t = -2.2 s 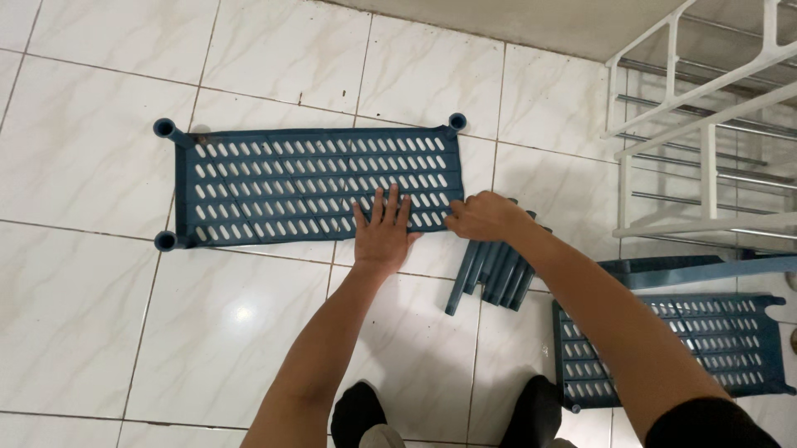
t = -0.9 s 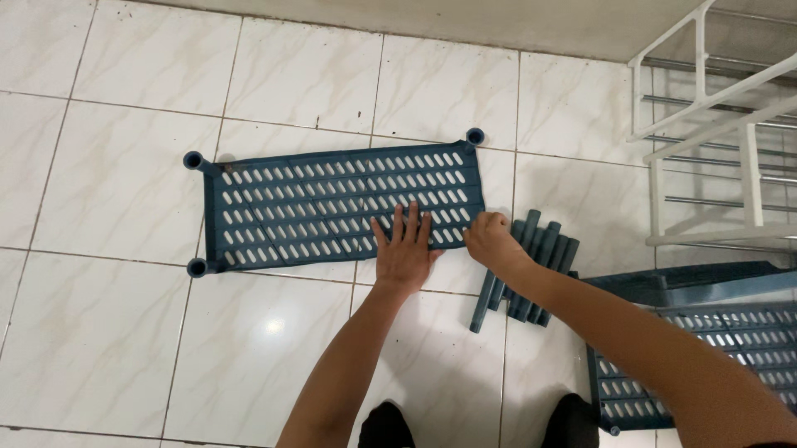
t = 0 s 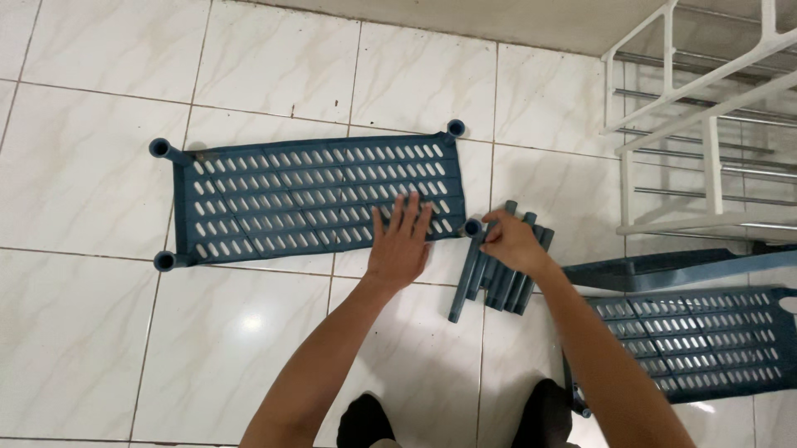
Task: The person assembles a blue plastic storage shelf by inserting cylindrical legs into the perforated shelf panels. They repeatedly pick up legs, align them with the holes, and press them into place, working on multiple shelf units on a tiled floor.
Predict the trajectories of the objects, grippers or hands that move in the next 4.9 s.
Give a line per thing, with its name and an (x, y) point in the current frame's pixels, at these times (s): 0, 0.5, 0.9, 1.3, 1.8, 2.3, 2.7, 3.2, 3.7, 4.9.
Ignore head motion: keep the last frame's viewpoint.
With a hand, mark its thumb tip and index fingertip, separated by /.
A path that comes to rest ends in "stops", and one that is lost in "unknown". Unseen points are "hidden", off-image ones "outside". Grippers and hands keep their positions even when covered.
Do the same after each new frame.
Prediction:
blue perforated shelf panel: (319, 199) (319, 200) (326, 202) (332, 196) (316, 230) stops
short blue tube leg: (472, 228) (474, 235) (474, 222) (470, 222) (466, 222) (463, 222) (455, 223) hidden hidden (466, 225)
left hand: (429, 243)/(426, 202) (463, 238)/(483, 231) (474, 230)/(494, 216) (473, 233)/(481, 222) (474, 228)/(466, 216) (439, 229)/(425, 196) (438, 247)/(418, 205) (434, 245)/(418, 205) (435, 243)/(420, 205) (437, 244)/(416, 211)
right hand: (483, 247)/(484, 222) (466, 256)/(472, 239) (465, 244)/(459, 231) (464, 236)/(461, 228) (455, 237)/(451, 228) (451, 233)/(454, 228) (450, 213)/(455, 222) (455, 213)/(462, 224) (456, 214)/(467, 214) (477, 242)/(483, 222)

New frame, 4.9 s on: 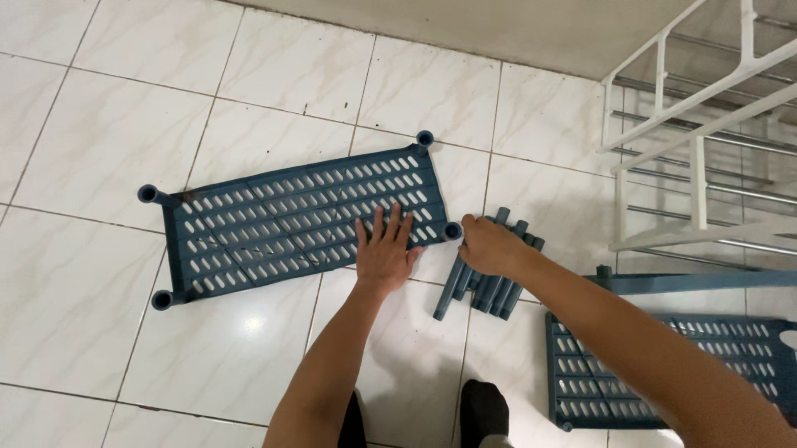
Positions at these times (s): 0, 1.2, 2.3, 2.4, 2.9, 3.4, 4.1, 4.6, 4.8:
short blue tube leg: (453, 231) hidden hidden hidden hidden (465, 211) (470, 204) (476, 198) (478, 196)
right hand: (462, 249)/(470, 231) (450, 241)/(433, 227) (451, 235)/(436, 230) (452, 235)/(436, 228) (448, 237)/(442, 226) (468, 223)/(470, 206) (473, 207)/(477, 196) (457, 214)/(450, 192) (447, 217)/(439, 191)

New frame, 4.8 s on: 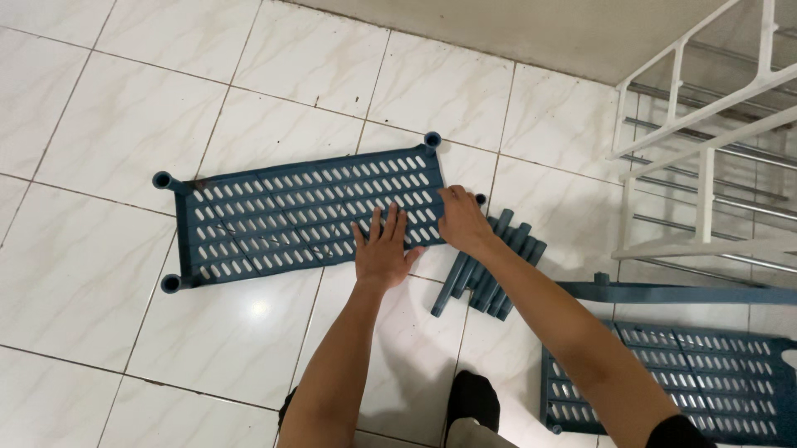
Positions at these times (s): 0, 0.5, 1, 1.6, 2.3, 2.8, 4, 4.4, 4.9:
short blue tube leg: (431, 141) (431, 141) hidden hidden hidden hidden hidden (432, 154) (464, 141)
left hand: (424, 248)/(403, 213) (406, 222)/(390, 191) (402, 206)/(387, 173) stops
right hand: (448, 218)/(442, 191) (449, 183)/(455, 161) (422, 147)/(445, 143) (426, 157)/(436, 153) (432, 156)/(443, 154) (437, 161)/(445, 159) (440, 173)/(429, 156) (440, 163)/(438, 155) (463, 154)/(470, 135)

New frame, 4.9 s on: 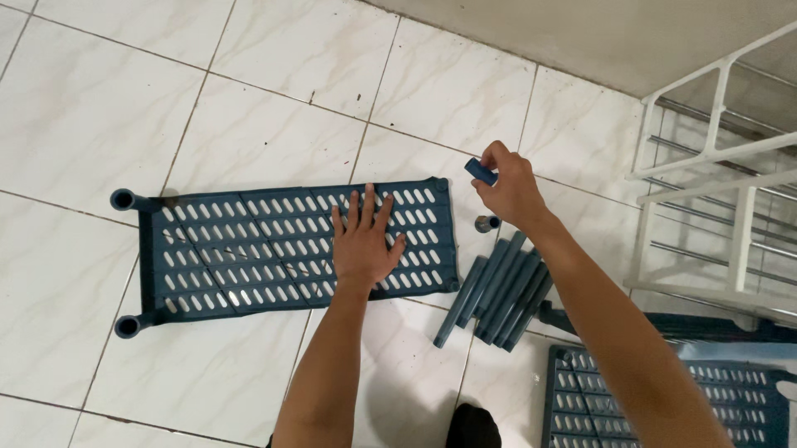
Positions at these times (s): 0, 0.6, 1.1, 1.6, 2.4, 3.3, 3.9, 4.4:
blue perforated shelf panel: (298, 249) (300, 250) (302, 251) (310, 241) (321, 240) (423, 234) (431, 249) (415, 255)
short blue tube leg: (481, 172) (509, 205) (500, 213) (500, 213) (500, 213) hidden hidden hidden
short blue tube leg: (130, 325) (130, 325) (130, 325) (130, 325) (130, 325) (130, 325) (130, 325) (260, 305)
right hand: (476, 181)/(486, 162) (507, 214)/(511, 196) (526, 222)/(519, 188) (441, 274)/(439, 252) (470, 278)/(453, 260) (550, 292)/(551, 275) (486, 284)/(479, 255) (332, 307)/(320, 274)

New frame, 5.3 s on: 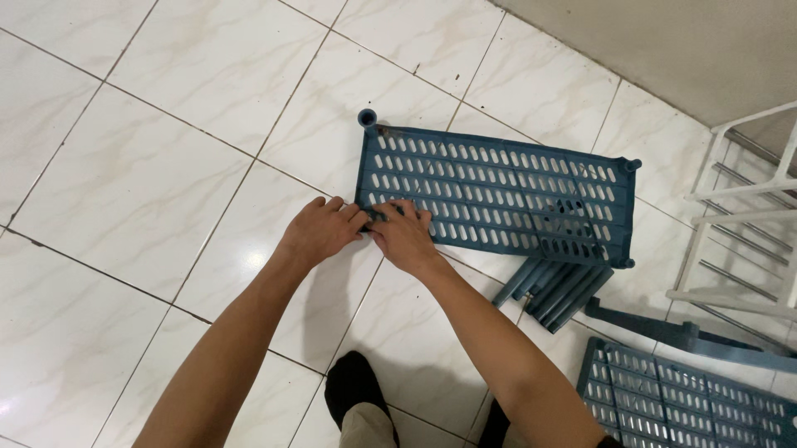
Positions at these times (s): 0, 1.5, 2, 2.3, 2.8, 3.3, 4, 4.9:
left hand: (359, 238)/(352, 221) (363, 237)/(346, 229) (370, 226)/(355, 231) (360, 239)/(348, 227) (369, 220)/(349, 231) (358, 247)/(355, 231) (369, 235)/(353, 235) (376, 231)/(354, 234)

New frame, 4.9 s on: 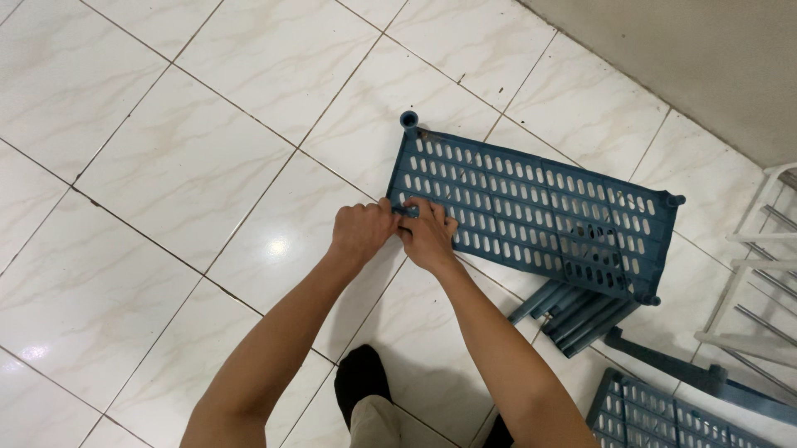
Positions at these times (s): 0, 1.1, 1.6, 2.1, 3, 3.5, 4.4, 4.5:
left hand: (397, 220)/(376, 221) (394, 226)/(381, 214) (400, 213)/(380, 213) (390, 226)/(379, 215) (372, 231)/(384, 213) (392, 208)/(380, 212) (399, 215)/(371, 216) (399, 214)/(372, 218)

